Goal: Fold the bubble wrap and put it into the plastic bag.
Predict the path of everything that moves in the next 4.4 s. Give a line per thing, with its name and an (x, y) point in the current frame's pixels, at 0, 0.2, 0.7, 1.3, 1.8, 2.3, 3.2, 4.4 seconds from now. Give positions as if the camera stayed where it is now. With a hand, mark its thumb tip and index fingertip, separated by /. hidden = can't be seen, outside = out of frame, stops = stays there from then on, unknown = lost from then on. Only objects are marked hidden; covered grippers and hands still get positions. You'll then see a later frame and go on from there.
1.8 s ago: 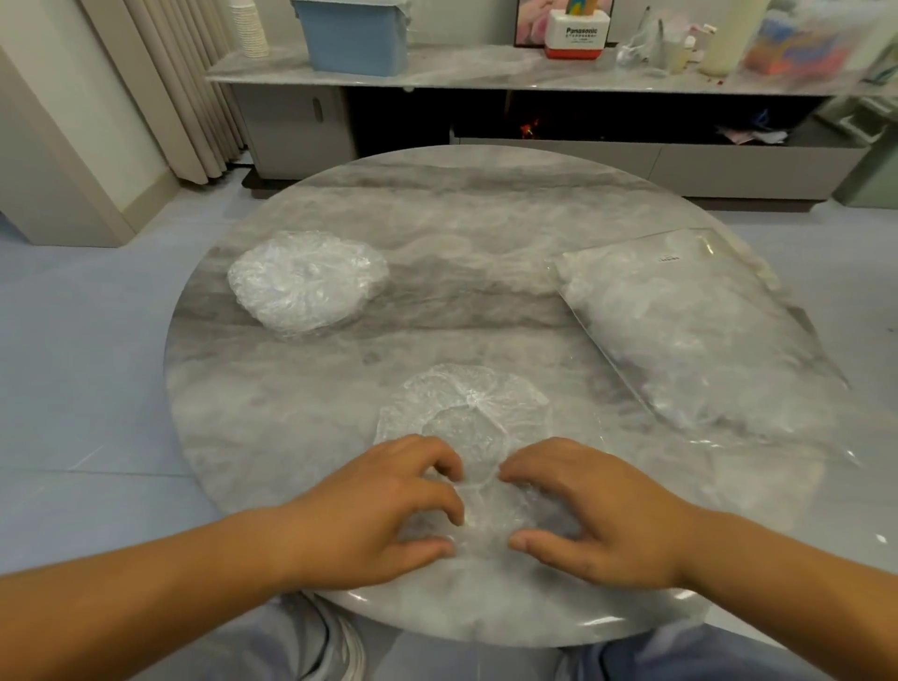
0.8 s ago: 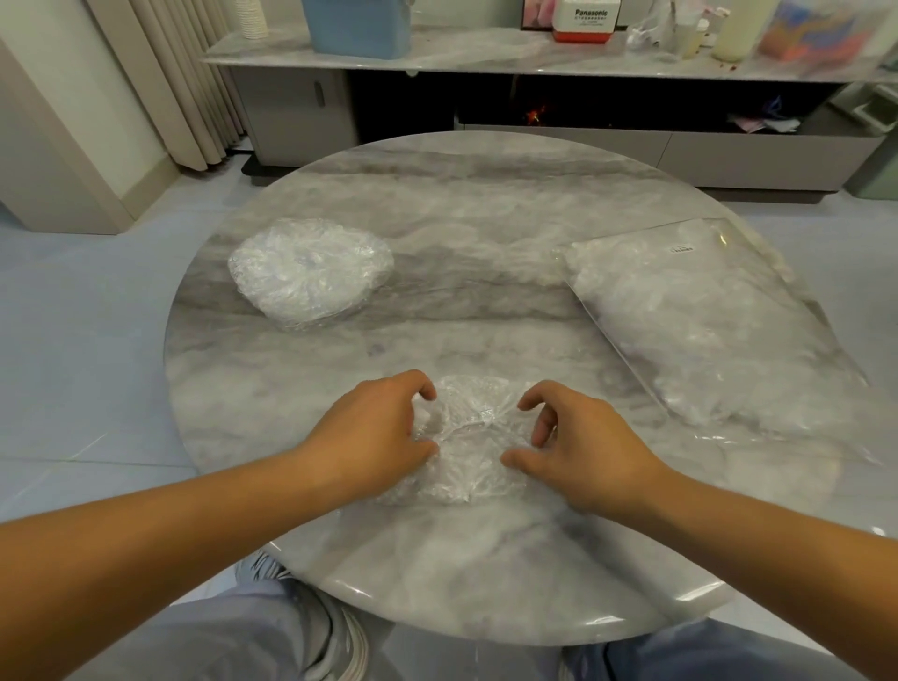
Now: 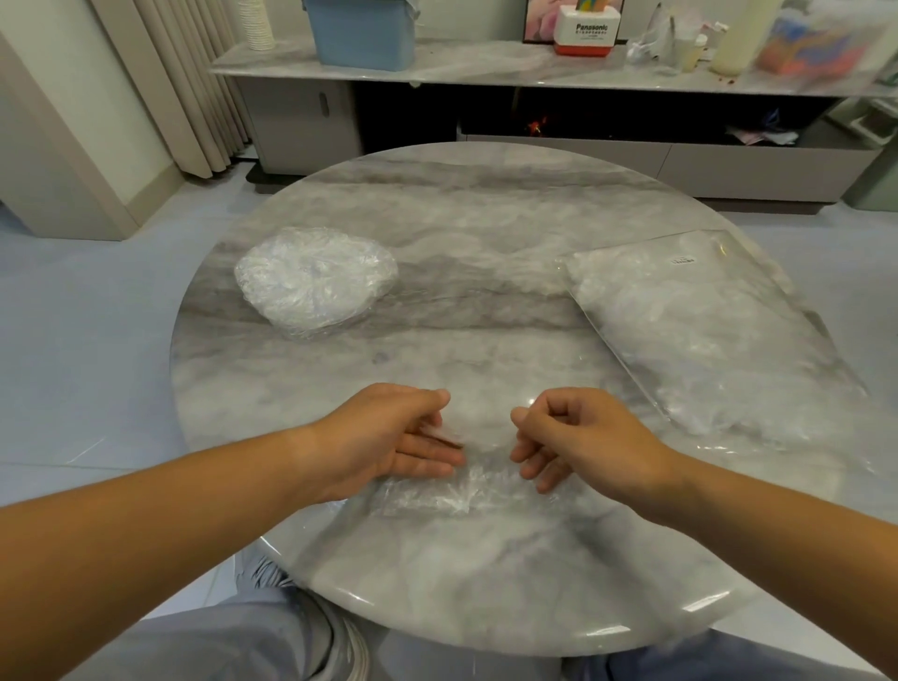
clear bubble wrap piece: (477, 475) (477, 478) (469, 473) (460, 470) (521, 471) (521, 465) (487, 468) (808, 436)
clear plastic bag: (704, 340) (704, 340) (704, 340) (704, 340) (704, 340) (704, 340) (704, 340) (743, 335)
left hand: (451, 399)/(442, 424) (452, 436)/(429, 444) (462, 473)/(423, 433) (464, 432)/(448, 431) (479, 416)/(489, 448) (486, 415)/(504, 444) (516, 469)/(487, 429) (771, 390)/(761, 395)
right hand: (513, 412)/(525, 447) (516, 447)/(534, 481) (503, 469)/(499, 473) (490, 553)/(467, 492) (546, 433)/(545, 406) (511, 433)/(521, 439) (515, 550)/(488, 489) (819, 427)/(819, 429)

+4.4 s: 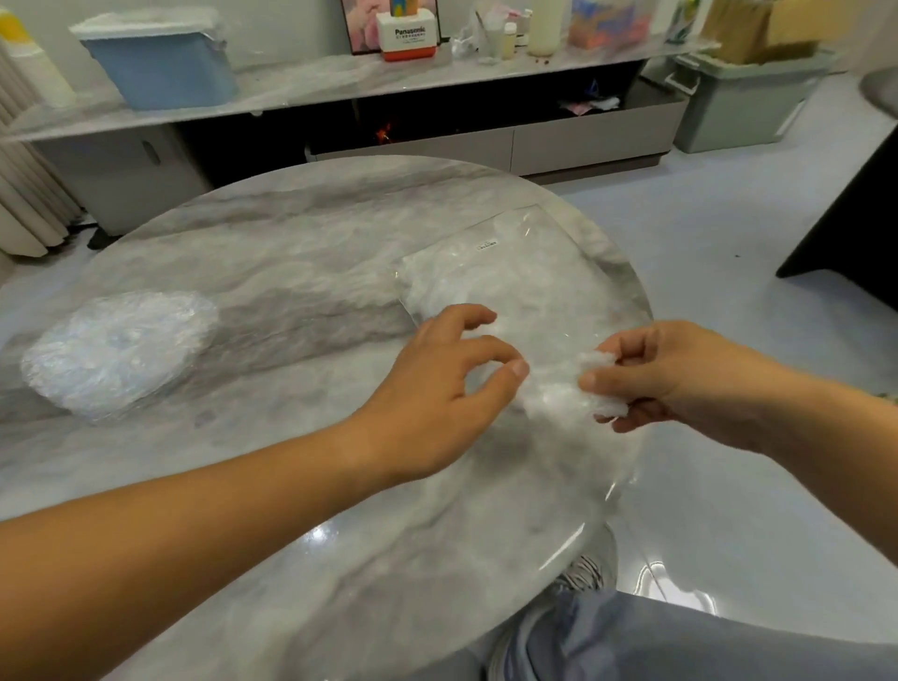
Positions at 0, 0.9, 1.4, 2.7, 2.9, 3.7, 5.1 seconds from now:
clear bubble wrap piece: (572, 393) (563, 373) (554, 362) hidden hidden hidden hidden
clear plastic bag: (519, 309) (505, 313) (503, 314) (479, 326) (473, 326) (456, 338) (456, 338)
left hand: (520, 362)/(528, 365) (538, 421)/(523, 337) (540, 422)/(526, 332) (508, 457)/(508, 367) (501, 451)/(508, 373) (171, 385)/(160, 370) (219, 594)/(241, 526)
right hand: (574, 383)/(585, 383) (569, 334)/(584, 341) (558, 338)/(567, 349) (648, 290)/(590, 320) (604, 323)/(578, 349) (250, 380)/(289, 417) (265, 563)/(283, 516)

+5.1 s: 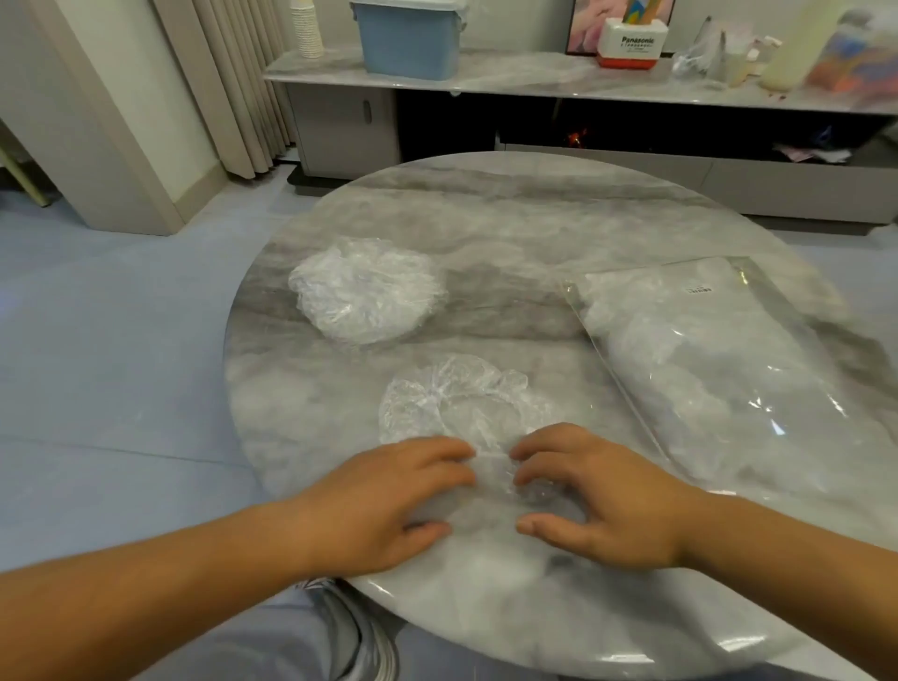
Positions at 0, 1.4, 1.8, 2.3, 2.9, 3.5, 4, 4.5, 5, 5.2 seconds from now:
clear bubble wrap piece: (470, 418) (486, 441) (494, 442) (491, 446) (495, 477) (465, 481) (479, 476) (539, 481) (546, 481) (512, 476)
left hand: (453, 530)/(477, 476) (473, 437)/(442, 357) (474, 413)/(447, 366) (467, 412)/(464, 403) (472, 462)/(433, 457) (467, 461)/(419, 430) (479, 438)/(467, 441) (489, 434)/(505, 452) (496, 416)/(523, 447) (500, 418)/(527, 459)
right hand: (519, 521)/(508, 481) (515, 432)/(530, 389) (528, 398)/(526, 387) (525, 411)/(517, 424) (531, 429)/(541, 471) (514, 543)/(487, 496) (510, 549)/(488, 501) (553, 457)/(563, 423) (547, 431)/(563, 461) (548, 414)/(524, 455)

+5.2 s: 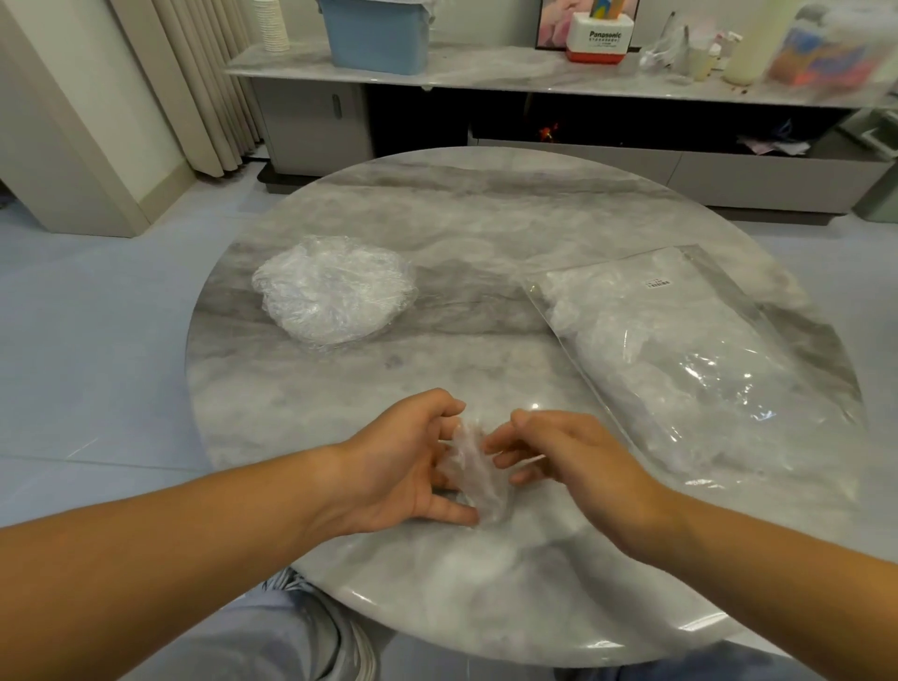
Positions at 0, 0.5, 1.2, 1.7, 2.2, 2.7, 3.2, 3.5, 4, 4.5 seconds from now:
clear bubble wrap piece: (477, 470) (472, 475) (510, 456) (529, 445) (823, 407) (810, 492) (776, 467) (780, 452) (810, 381) (750, 347)
clear plastic bag: (679, 362) (679, 362) (679, 362) (679, 362) (683, 355) (683, 362) (673, 354) (676, 345) (673, 348) (653, 346)
left hand: (464, 414)/(494, 453) (443, 413)/(448, 428) (481, 440)/(500, 440) (533, 423)/(534, 428) (724, 360)/(697, 390) (798, 473)/(753, 402) (788, 476)/(749, 431) (751, 479)/(734, 376) (801, 496)/(774, 386) (786, 520)/(756, 408)
right hand: (510, 408)/(488, 449) (482, 538)/(468, 504) (497, 448)/(516, 448) (531, 454)/(532, 439) (807, 393)/(830, 342) (841, 431)/(795, 486) (861, 419)/(764, 451) (865, 416)/(775, 449) outside/(815, 364) outside/(757, 334)

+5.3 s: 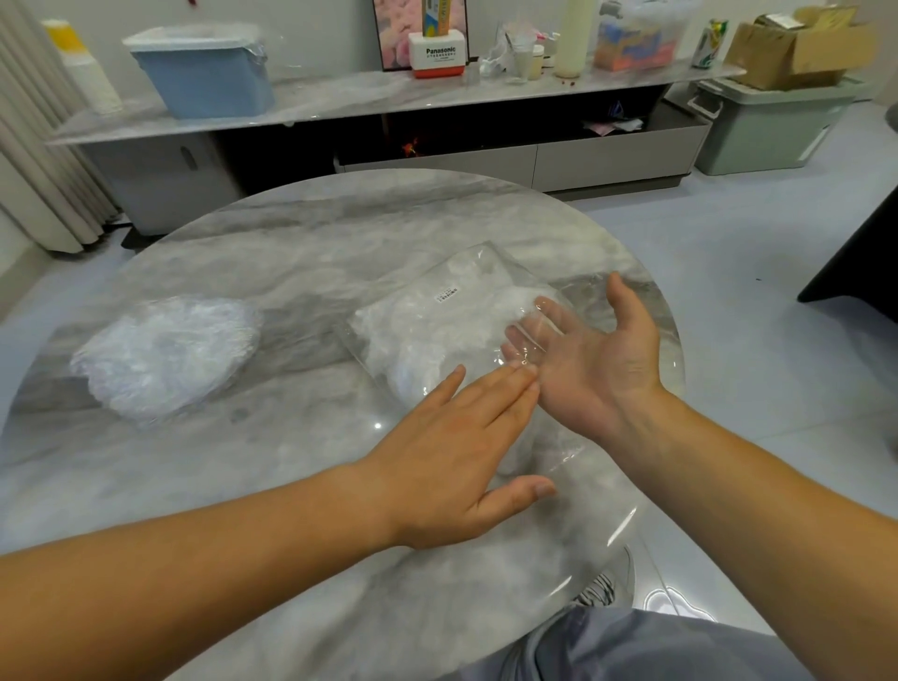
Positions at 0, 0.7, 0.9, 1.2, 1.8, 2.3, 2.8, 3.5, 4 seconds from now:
clear bubble wrap piece: hidden hidden hidden hidden (133, 349) (148, 350) (199, 489) (272, 484) (275, 491)
clear plastic bag: (460, 340) (480, 351) stops
left hand: (547, 477)/(534, 381) (505, 474)/(520, 397) (473, 461)/(500, 374) (279, 386)/(266, 344) (195, 378)/(185, 408) (193, 372)/(190, 391) (265, 574)/(298, 496) (273, 573)/(283, 500) (260, 600)/(237, 587)
right hand: (606, 274)/(529, 298) (613, 336)/(577, 382) (588, 305)/(544, 352) (377, 356)/(358, 382) (303, 390)/(328, 400) (324, 391)/(339, 403) (318, 405)/(329, 379) (340, 566)/(342, 533) (335, 599)/(327, 543)

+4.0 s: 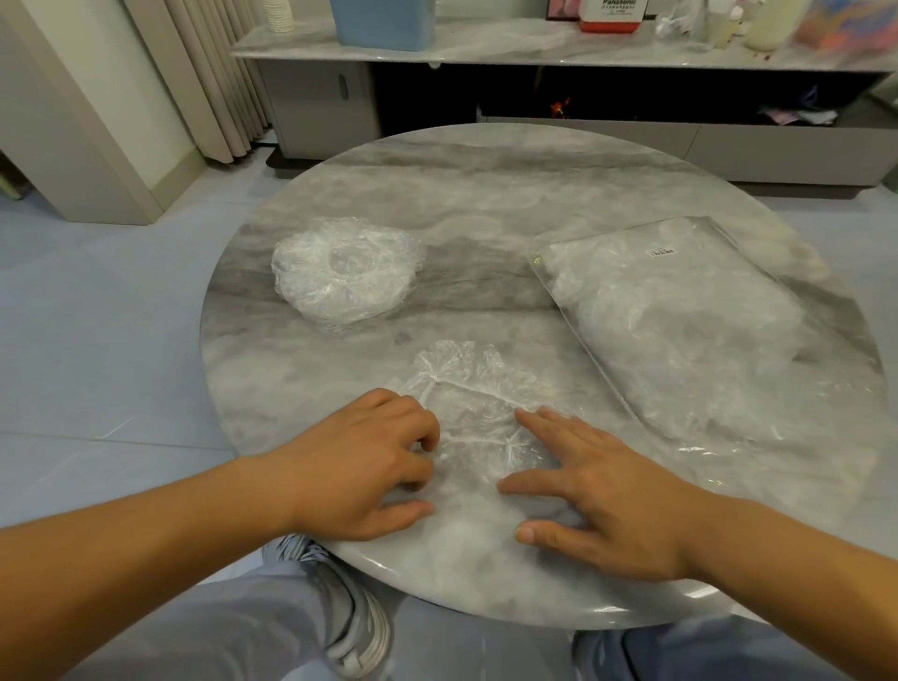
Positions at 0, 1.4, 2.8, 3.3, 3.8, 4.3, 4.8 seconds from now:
clear bubble wrap piece: (471, 414) (470, 427) (484, 424) (493, 453) (470, 437) (461, 447) (463, 443)
left hand: (432, 508)/(408, 491) (451, 428)/(455, 444) (465, 382)/(451, 378) (470, 406)/(459, 427) (469, 447)/(421, 379) (457, 424)/(397, 419) (466, 410)/(454, 415)
right hand: (522, 528)/(491, 475) (501, 436)/(514, 454) (510, 380)/(519, 365) (514, 390)/(533, 442) (486, 442)/(492, 426) (485, 509)/(475, 477) (482, 521)/(469, 475)

